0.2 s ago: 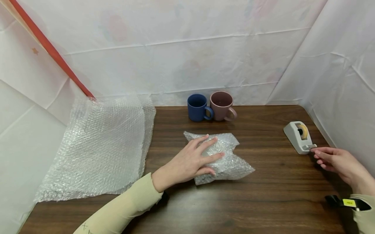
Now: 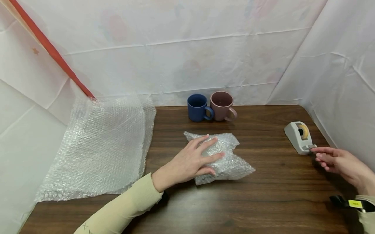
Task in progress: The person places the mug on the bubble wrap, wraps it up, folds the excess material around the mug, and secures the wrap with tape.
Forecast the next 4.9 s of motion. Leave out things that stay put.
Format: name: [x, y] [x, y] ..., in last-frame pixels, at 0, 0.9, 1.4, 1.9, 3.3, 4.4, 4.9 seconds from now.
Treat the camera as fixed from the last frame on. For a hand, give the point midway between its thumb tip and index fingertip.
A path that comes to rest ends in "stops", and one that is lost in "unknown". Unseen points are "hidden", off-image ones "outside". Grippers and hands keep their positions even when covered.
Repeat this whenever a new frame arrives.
piece of clear tape: hidden [309, 153] [308, 153] [254, 162] [227, 160] [228, 166] [222, 161]
right hand: [311, 153] [305, 155] [301, 157] [254, 163] [223, 162] [224, 171] [217, 164]

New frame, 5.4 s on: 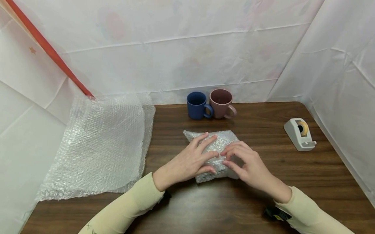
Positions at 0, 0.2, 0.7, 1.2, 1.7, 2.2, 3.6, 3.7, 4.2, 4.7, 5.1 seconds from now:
bubble-wrapped mug bundle: [219, 155] [219, 154] [219, 155] [219, 155] [219, 154] [218, 154] [217, 155] [217, 155] [228, 148] [256, 131] [261, 123]
left hand: [212, 164] [213, 164] [213, 164] [212, 164] [210, 166] [208, 166] [209, 163] [210, 162] [201, 157] [186, 165] [178, 167]
right hand: [220, 163] [220, 160] [219, 154] [217, 155] [214, 163] [214, 164] [214, 167] [214, 168] [231, 156] [259, 137] [261, 130]

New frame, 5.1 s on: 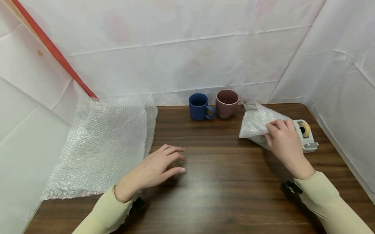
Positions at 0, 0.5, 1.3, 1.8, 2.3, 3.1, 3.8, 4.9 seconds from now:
bubble-wrapped mug bundle: [262, 124] [259, 115] [258, 115] [258, 115] [258, 115] [259, 116] [256, 111] [256, 111]
bubble wrap sheet: [105, 149] [105, 149] [105, 149] [105, 149] [104, 148] [100, 144] [104, 101] [205, 165]
left hand: [180, 167] [164, 162] [143, 151] [136, 143] [135, 156] [122, 149] [130, 146] [172, 207]
right hand: [263, 131] [254, 122] [253, 115] [253, 115] [253, 114] [266, 109] [278, 115] [262, 178]

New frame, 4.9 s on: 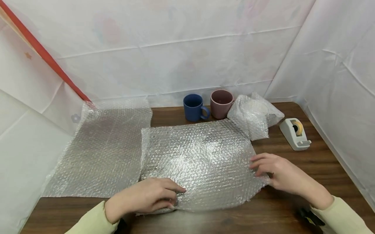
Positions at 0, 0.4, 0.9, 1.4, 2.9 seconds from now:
left hand: [168, 209] [160, 189] [155, 172] [153, 173] unknown

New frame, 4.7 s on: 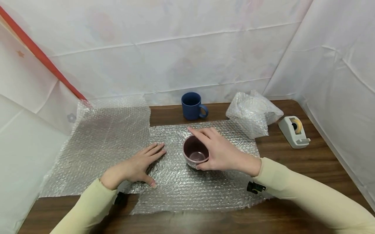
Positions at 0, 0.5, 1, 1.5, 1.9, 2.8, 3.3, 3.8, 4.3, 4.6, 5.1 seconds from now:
bubble wrap sheet: [203, 168] [203, 168] [203, 168] [203, 168] [203, 171] [204, 172] [205, 172] [202, 171] [197, 171] [194, 166] [192, 165]
left hand: [156, 168] [152, 149] [147, 128] [152, 131] [172, 144] [180, 149] [182, 149] [179, 150] [178, 151] [178, 150] [179, 148]
right hand: [187, 149] [212, 148] [224, 166] [224, 166] [224, 166] [224, 165] [248, 167] [245, 167] [224, 155] [211, 152] [204, 159]

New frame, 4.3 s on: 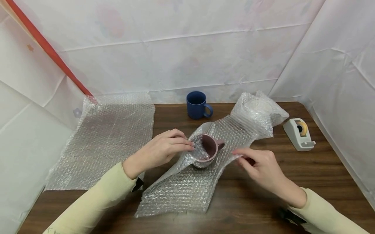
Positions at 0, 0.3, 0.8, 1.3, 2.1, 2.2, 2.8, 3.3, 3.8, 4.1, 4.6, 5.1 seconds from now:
bubble wrap sheet: [202, 170] [198, 165] [196, 163] [196, 163] [196, 163] [196, 163] [196, 162] [204, 157] [204, 155] [203, 154] [205, 152] [206, 153]
left hand: [183, 149] [183, 148] [184, 146] [184, 151] [178, 158] [172, 168] [153, 192] [175, 157] [182, 144] [185, 143] [185, 136] [199, 161]
right hand: [229, 155] [216, 151] [209, 158] [233, 141] [203, 162] [203, 162] [202, 161] [201, 162] [202, 162] [203, 158] [209, 148] [211, 147]

